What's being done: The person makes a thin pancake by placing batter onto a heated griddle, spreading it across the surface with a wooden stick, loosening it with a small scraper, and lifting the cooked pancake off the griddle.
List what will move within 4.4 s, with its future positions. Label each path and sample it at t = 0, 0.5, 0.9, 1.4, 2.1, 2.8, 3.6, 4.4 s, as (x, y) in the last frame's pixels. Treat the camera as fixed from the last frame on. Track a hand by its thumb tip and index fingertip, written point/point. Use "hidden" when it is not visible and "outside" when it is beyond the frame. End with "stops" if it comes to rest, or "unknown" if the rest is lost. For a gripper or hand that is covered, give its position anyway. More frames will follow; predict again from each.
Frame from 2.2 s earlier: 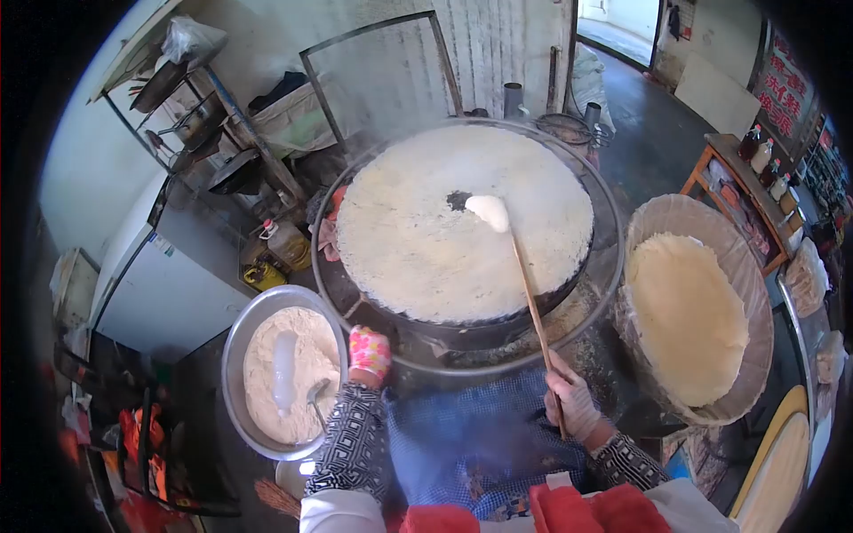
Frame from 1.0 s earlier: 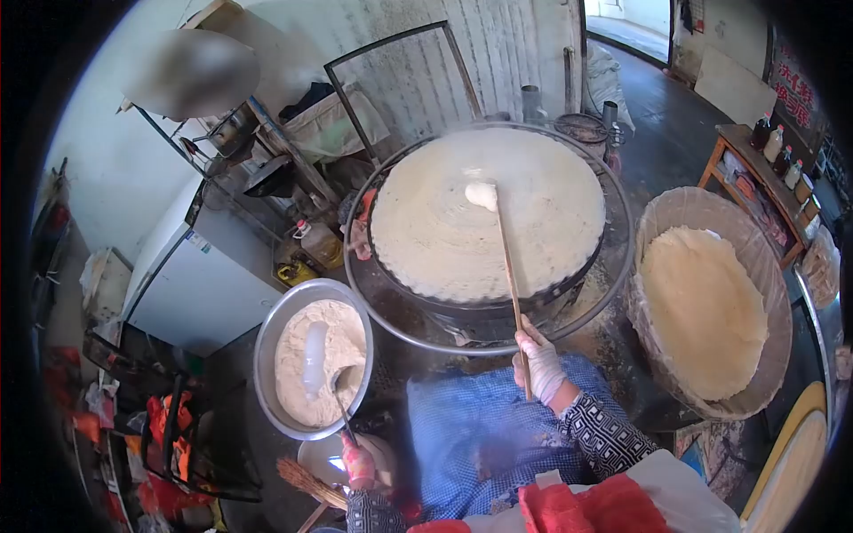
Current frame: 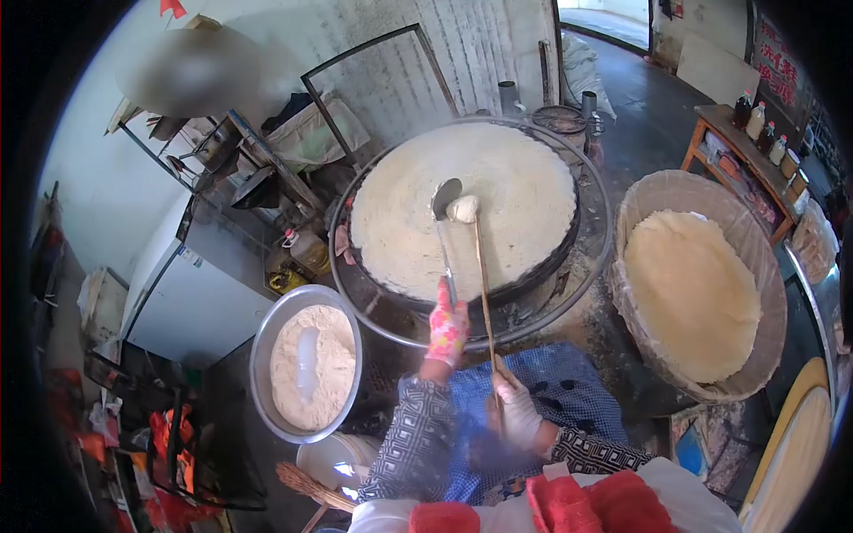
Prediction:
large thin pancake: (462, 213) (462, 213) (462, 213) (462, 213) (462, 213) (450, 200) (487, 220) (468, 211)
round rotating griddle with ring rail: (469, 233) (469, 233) (469, 233) (469, 233) (469, 233) (456, 225) (489, 242) (478, 223)
metal ladle: (444, 237) (362, 282) (334, 399) stops
long flat wooden stick: (486, 313) (533, 265) (521, 269) (473, 239) (467, 240) (398, 278) (569, 158) (364, 423)
lump of dough batter: (462, 209) (354, 249) (323, 378) hidden hidden hidden hidden hidden
left hand: (460, 303)/(440, 278) (354, 323)/(358, 329) (340, 425)/(340, 427) (334, 428)/(313, 417) (423, 351)/(422, 341) (495, 347)/(490, 331) (403, 337)/(401, 339) (529, 381)/(532, 375)
right hand: (495, 376)/(493, 360) (548, 317)/(549, 300) (556, 313)/(547, 295) (505, 285)/(500, 277) (528, 286)/(519, 273) (450, 329)/(446, 309) (599, 188)/(595, 176) (461, 453)/(455, 452)

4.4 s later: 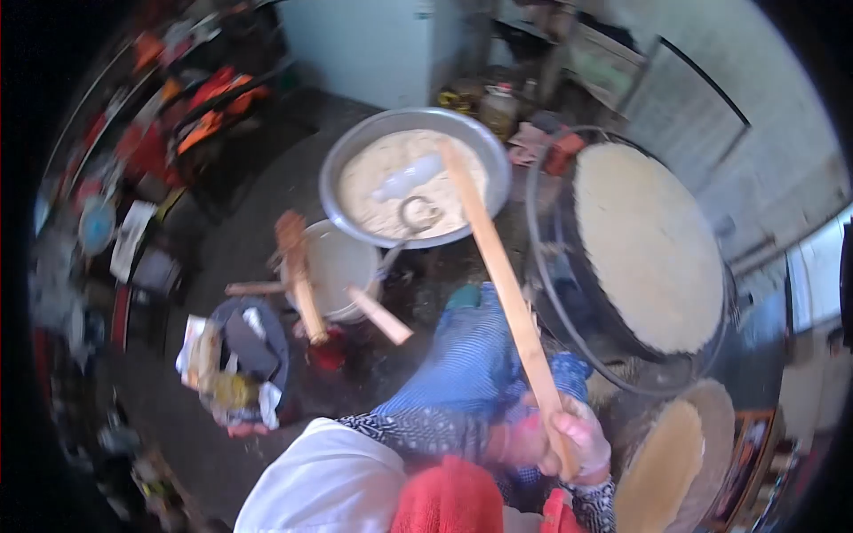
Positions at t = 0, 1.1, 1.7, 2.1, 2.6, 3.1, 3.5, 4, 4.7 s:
long flat wooden stick: (509, 300) (366, 311) hidden hidden hidden hidden hidden hidden hidden
long flat wooden stick: (380, 316) (655, 249) (659, 410) (640, 416) (634, 273) (578, 266) (644, 367) (614, 265) (660, 365)
left hand: (570, 401)/(573, 398) (543, 432)/(554, 416) (635, 433)/(665, 422) (654, 410)/(680, 390) (636, 266)/(641, 241) (575, 272)/(594, 228) (643, 368)/(661, 343) (613, 249)/(617, 225) (660, 365)/(677, 343)
right hand: (557, 417)/(531, 405) outside/(604, 504) (576, 500)/(610, 489) (592, 478)/(600, 463) (639, 335)/(633, 321) (573, 374)/(581, 354) (603, 436)/(605, 425) (622, 340)/(617, 321) (621, 437)/(623, 425)

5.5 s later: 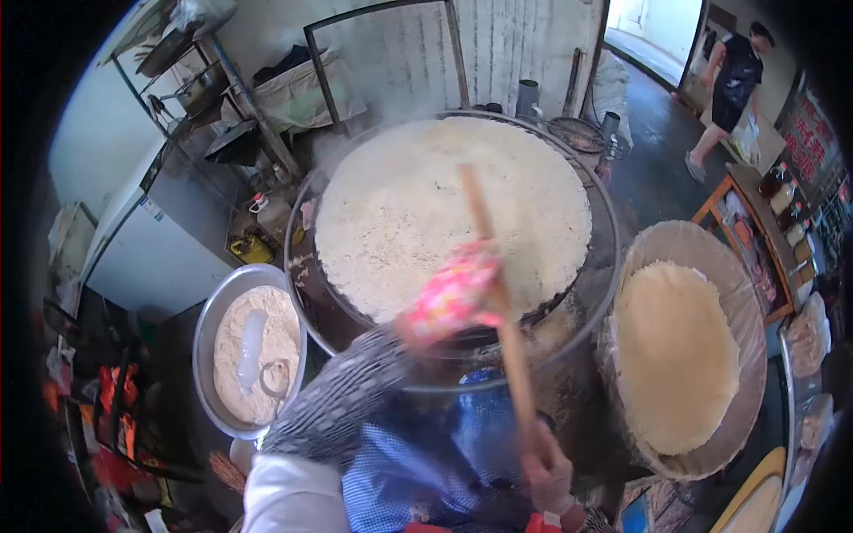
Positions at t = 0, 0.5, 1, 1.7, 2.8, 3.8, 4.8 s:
long flat wooden stick: (504, 313) (426, 288) (519, 312) (366, 341) (575, 313) (396, 356) (401, 276)
left hand: (499, 322)/(493, 261) (412, 272)/(396, 247) (512, 298)/(505, 254) (371, 351)/(345, 296) (575, 302)/(579, 250) (389, 366)/(362, 307) (372, 257)/(357, 229)
right hand: (522, 452)/(532, 425) (473, 373)/(461, 356) (521, 423)/(516, 404) (446, 443)/(443, 415) (573, 428)/(577, 406) (469, 467)/(471, 437) (425, 349)/(424, 330)

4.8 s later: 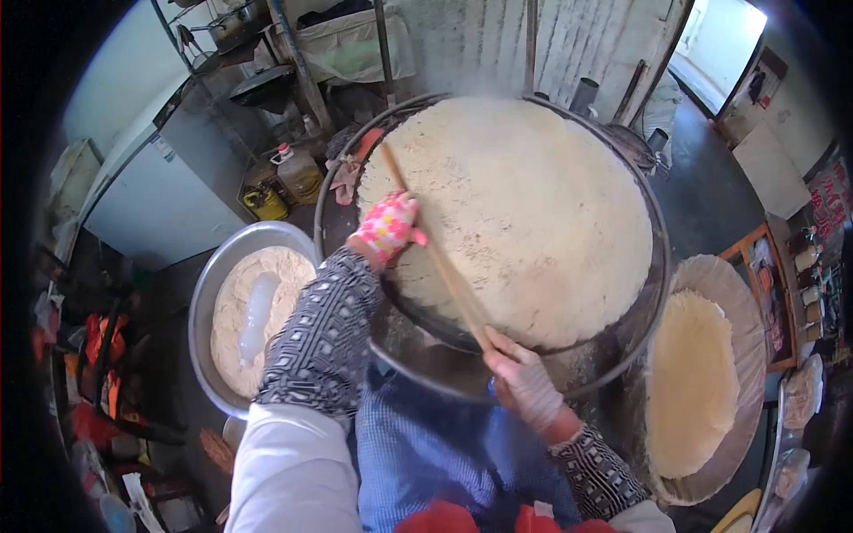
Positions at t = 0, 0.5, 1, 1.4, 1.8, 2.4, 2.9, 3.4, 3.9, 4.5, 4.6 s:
long flat wooden stick: (440, 260) (619, 291) (348, 440) (291, 509) stops
small blue scraper: outside outside outside outside outside (671, 510) (523, 368) (525, 349) (528, 342) (503, 334) (502, 332)
left hand: (430, 240)/(413, 203) (392, 369)/(376, 345) (565, 474)/(563, 468) (443, 458)/(419, 424) (426, 453)/(401, 416) (408, 448)/(377, 415) (406, 449)/(373, 416) (304, 338)/(292, 307) (447, 382)/(439, 384) (430, 460)/(404, 418) (430, 457)/(404, 416)
right hand: (491, 359)/(487, 336) (635, 398)/(639, 380) outside/(416, 516) outside outside/(665, 528) (678, 531)/(675, 513) (546, 374)/(544, 364) (544, 343)/(546, 343) (546, 332)/(554, 335) (522, 324)/(530, 325) (521, 324)/(528, 324)

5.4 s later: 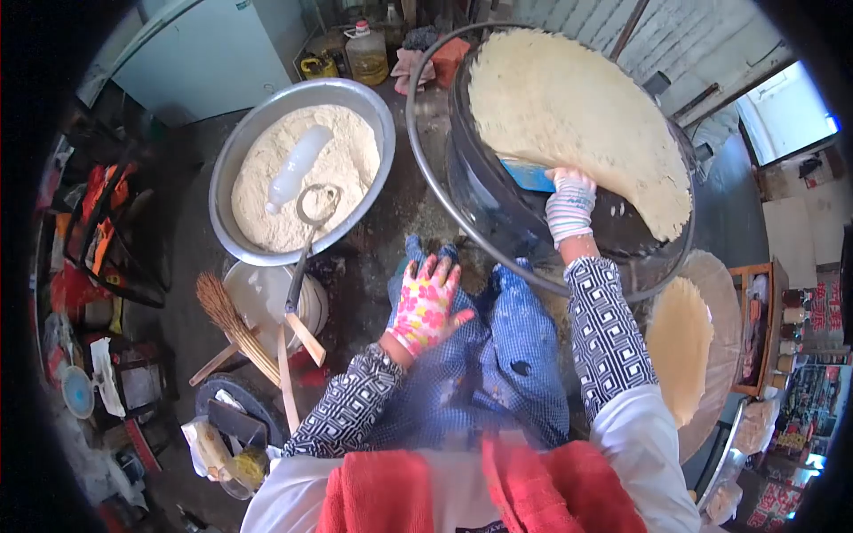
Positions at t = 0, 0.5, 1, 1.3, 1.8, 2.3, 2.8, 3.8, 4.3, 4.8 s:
large thin pancake: (581, 123) (576, 112) (577, 109) (580, 114) (590, 108) (590, 110) (596, 110) (593, 125) (622, 170) (622, 170)
small blue scraper: (529, 176) (515, 140) (513, 141) (512, 127) (526, 125) (535, 105) (533, 79) hidden hidden (603, 483)
left hand: (471, 314)/(456, 267) (385, 202)/(376, 162) (414, 137)/(419, 132) (538, 297)/(539, 292) (469, 293)/(446, 246) (468, 295)/(447, 249) (468, 298)/(448, 253) (476, 320)/(461, 274) unknown
right hand: (552, 179)/(551, 172) (540, 158)/(534, 146) (536, 164)/(531, 150) (529, 154)/(526, 145) (535, 149)/(533, 136) (546, 132)/(545, 120) (545, 98)/(547, 93) (642, 192)/(640, 184) unknown

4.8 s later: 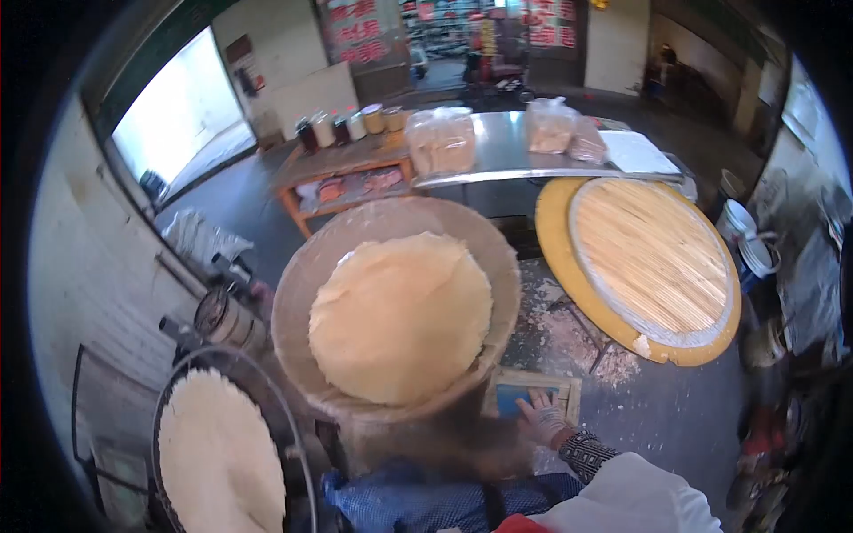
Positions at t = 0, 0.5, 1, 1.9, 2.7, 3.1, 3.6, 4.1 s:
large thin pancake: (220, 456) (218, 459) (238, 455) (390, 344) stops
long flat wooden stick: outside outside outside outside outside outside outside (259, 527)
small blue scraper: (520, 401) (493, 419) stops
left hand: outside/(197, 530) (237, 507)/(221, 510) (267, 515)/(244, 511) outside unknown
right hand: (523, 422)/(520, 400) (389, 458)/(385, 451) (265, 412)/(267, 412) (500, 417)/(501, 411) outside outside outside outside

